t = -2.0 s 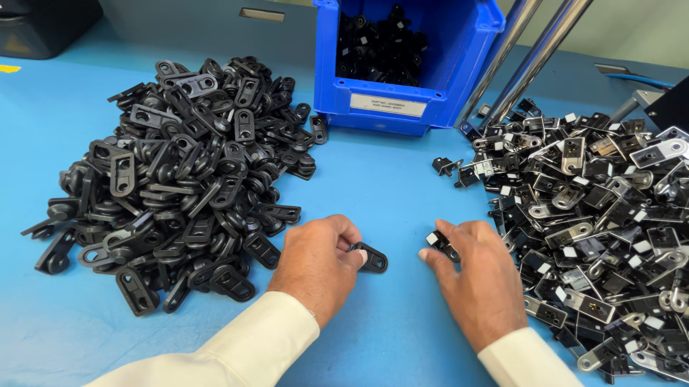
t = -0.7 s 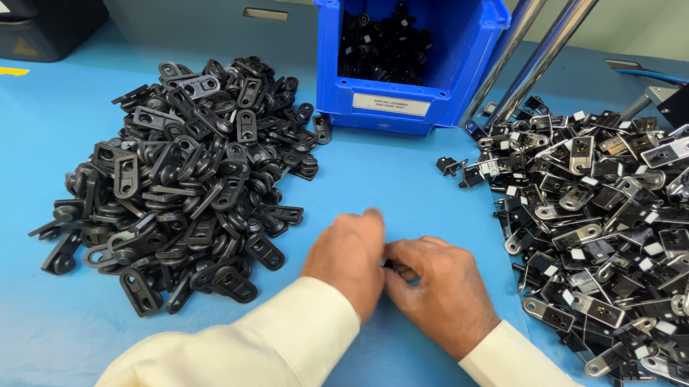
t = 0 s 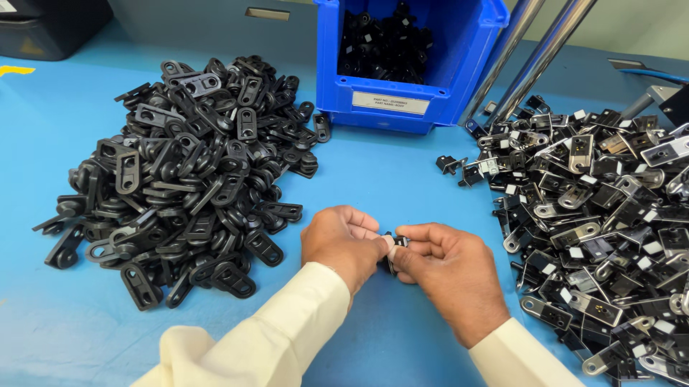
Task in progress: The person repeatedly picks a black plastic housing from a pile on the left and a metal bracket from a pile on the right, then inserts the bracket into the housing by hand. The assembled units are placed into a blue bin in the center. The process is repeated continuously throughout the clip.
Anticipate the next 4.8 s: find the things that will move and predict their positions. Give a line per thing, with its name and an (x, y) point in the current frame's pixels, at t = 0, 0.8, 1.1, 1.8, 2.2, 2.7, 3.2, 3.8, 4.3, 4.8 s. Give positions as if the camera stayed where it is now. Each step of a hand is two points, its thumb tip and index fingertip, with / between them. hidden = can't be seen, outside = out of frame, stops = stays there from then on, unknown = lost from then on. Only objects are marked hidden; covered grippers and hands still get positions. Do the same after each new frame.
black plastic housing: (390, 259) (393, 244) (392, 251) (390, 257) (390, 239) (381, 243) (373, 244) (375, 240) (373, 240) (383, 241)
metal bracket with white-tipped switch: (396, 244) (400, 240) (396, 240) (393, 248) (393, 235) (377, 238) stops
left hand: (384, 240)/(373, 229) (395, 257)/(381, 243) (397, 249)/(380, 236) (379, 245)/(368, 225) (395, 256)/(379, 229) (383, 256)/(375, 226) (380, 258)/(371, 230) (382, 254)/(369, 224) (383, 250)/(366, 230) (391, 242)/(363, 234)
right hand: (395, 252)/(397, 235) (411, 239)/(406, 242) (412, 240)/(405, 242) (399, 242)/(402, 243) (392, 236)/(394, 230) (404, 239)/(395, 251) (395, 254)/(393, 257) (394, 256)/(384, 264) (397, 257)/(390, 259) (406, 254)/(397, 255)

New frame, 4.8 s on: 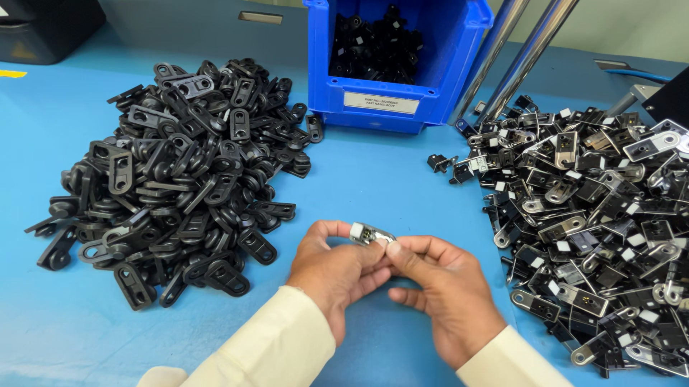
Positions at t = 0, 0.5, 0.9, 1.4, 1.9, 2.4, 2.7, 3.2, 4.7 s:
black plastic housing: (376, 236) (387, 233) (380, 238) (382, 235) (386, 234) (375, 232) (381, 145) hidden hidden
metal bracket with white-tipped switch: (370, 235) (390, 234) (389, 242) (391, 234) (388, 226) (378, 228) (378, 142) hidden hidden
metal bracket with white-tipped switch: (463, 171) (463, 171) (463, 171) (463, 171) (463, 171) (463, 171) (462, 171) (461, 171) (402, 257)
left hand: (384, 237)/(357, 230) (379, 238)/(382, 240) (386, 242)/(370, 230) (394, 237)/(384, 237) (389, 255)/(374, 213) (376, 243)/(371, 233) (350, 262)/(340, 236) (289, 163)/(298, 159) (351, 259)/(345, 227)
right hand: (399, 249)/(390, 250) (407, 239)/(399, 246) (405, 240)/(399, 247) (401, 236)/(389, 248) (411, 226)/(404, 228) (404, 231)/(397, 233) (402, 146)/(400, 138) (456, 185)/(463, 163) (398, 270)/(409, 254)

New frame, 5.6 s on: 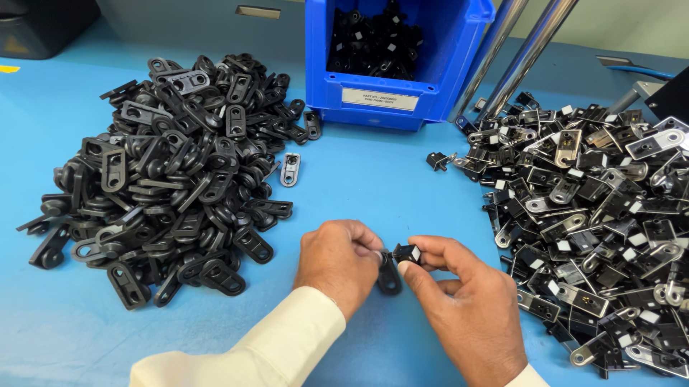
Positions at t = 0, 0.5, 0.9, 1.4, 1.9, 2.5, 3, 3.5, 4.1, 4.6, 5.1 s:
black plastic housing: (388, 275) (385, 267) (381, 265) (387, 267) (393, 269) (399, 257) (387, 255) (392, 270) (387, 242) (398, 256) (378, 244)
metal bracket with white-tipped switch: (407, 255) (397, 258) (391, 266) (398, 255) (403, 252) (403, 248) (387, 250) (396, 263) (388, 237) (397, 252) (378, 239)
left hand: (373, 254)/(374, 247) (370, 250)/(370, 259) (370, 257)/(365, 252) (376, 261)/(379, 254) (400, 258)/(385, 243) (385, 259)/(381, 230) (395, 259)/(383, 231) (399, 273)/(388, 242) (395, 251)/(392, 220) (404, 273)/(409, 234) (391, 249)/(384, 221)
right hand: (404, 265)/(414, 235) (393, 265)/(406, 239) (393, 282)/(393, 247) (393, 260)/(400, 250) (405, 257)/(399, 243) (397, 242)/(402, 242) (415, 248)/(412, 251) (408, 251)/(408, 264) (423, 256)/(419, 261) (416, 263)/(406, 268) (400, 262)/(402, 247)

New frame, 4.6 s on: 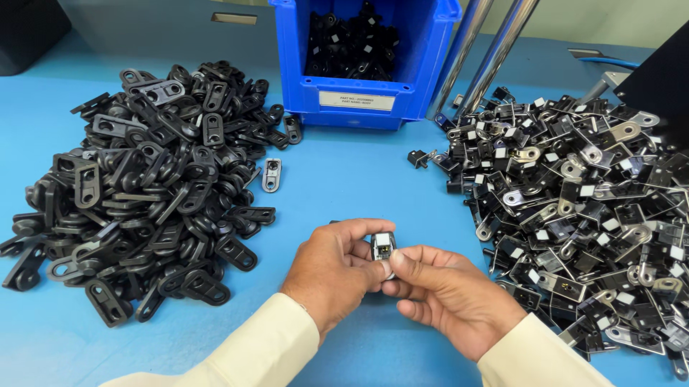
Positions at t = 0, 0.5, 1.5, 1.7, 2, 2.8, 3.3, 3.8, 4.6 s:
black plastic housing: (383, 253) (363, 242) (375, 237) (385, 251) (385, 247) (381, 241) (392, 243) (394, 246) (372, 240)
metal bracket with white-tipped switch: (382, 248) (362, 237) (370, 238) (388, 252) (391, 252) (389, 243) (394, 241) (399, 244) (374, 237)
left hand: (389, 269)/(393, 230) (376, 245)/(368, 219) (377, 238)/(359, 229) (376, 243)/(373, 241) (384, 249)/(378, 242) (384, 241)/(371, 240) (383, 236)/(380, 247) (399, 267)/(384, 223) (355, 216)/(364, 232)
right hand: (401, 258)/(392, 264) (386, 258)/(386, 243) (401, 239)/(392, 245) (404, 244)/(402, 257) (400, 252)/(395, 259) (398, 247)/(390, 255) (403, 244)/(393, 261) (422, 237)/(407, 240) (388, 217)/(381, 223)

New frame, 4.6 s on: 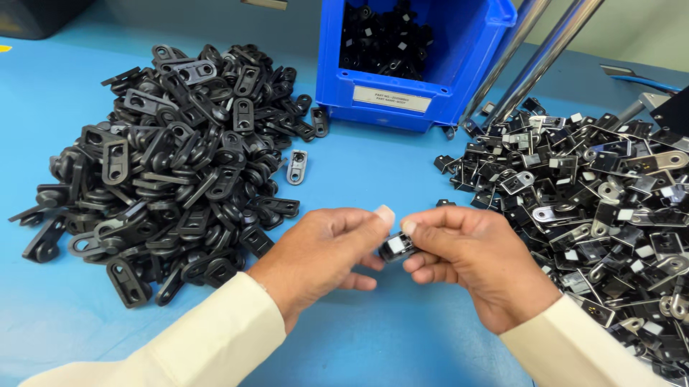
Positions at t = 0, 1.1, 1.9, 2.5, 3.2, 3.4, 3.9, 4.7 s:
black plastic housing: (396, 248) (385, 228) (387, 245) hidden hidden hidden hidden hidden
metal bracket with white-tipped switch: (399, 245) (385, 226) (387, 243) hidden hidden hidden hidden hidden
black plastic housing: (378, 235) (378, 235) (378, 235) (372, 231) (407, 260) (408, 264) (408, 258) (420, 264)
metal bracket with white-tipped switch: (445, 203) (445, 203) (445, 203) (445, 203) (412, 251) (410, 257) (407, 259) (415, 247)
left hand: (385, 223)/(389, 239) (385, 219)/(384, 236) (390, 243)/(384, 255) (357, 233)/(349, 209) (384, 254)/(380, 255) (384, 256)/(378, 261) (387, 267)/(383, 257) (403, 244)/(394, 233)
right hand: (417, 227)/(407, 231) (414, 255)/(403, 250) (421, 248)/(417, 225) (456, 195)/(450, 183) (410, 263)/(418, 235) (406, 267)/(419, 235) (407, 274)/(403, 245) (416, 253)/(411, 232)

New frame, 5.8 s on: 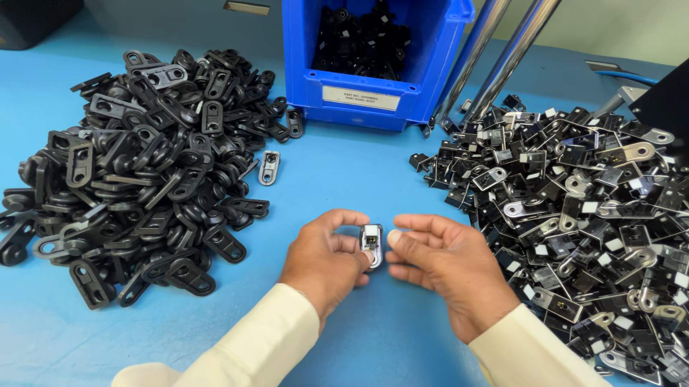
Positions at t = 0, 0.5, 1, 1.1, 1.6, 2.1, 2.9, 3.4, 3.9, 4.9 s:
black plastic housing: (371, 247) (373, 255) (355, 238) (360, 237) (360, 238) (362, 235) (372, 258) (368, 241) (376, 245) (364, 236)
metal bracket with white-tipped switch: (371, 242) (372, 250) (356, 235) (360, 234) (361, 235) (359, 233) (380, 262) (375, 242) (382, 246) (370, 236)
left hand: (375, 252)/(368, 223) (380, 263)/(377, 236) (364, 245)/(358, 222) (365, 244)/(358, 223) (367, 247)/(361, 217) (372, 236)/(353, 225) (377, 266)/(373, 250) (379, 241)/(371, 241) (378, 242)/(375, 247) (380, 242)/(372, 239)
right hand: (396, 236)/(394, 233) (386, 242)/(392, 259) (372, 263)/(373, 248) (378, 256)/(379, 259) (380, 255)/(373, 263) (378, 257)/(374, 260) (392, 265)/(389, 271) (395, 250)/(382, 246) (396, 250)/(389, 257) (402, 252)/(394, 249)

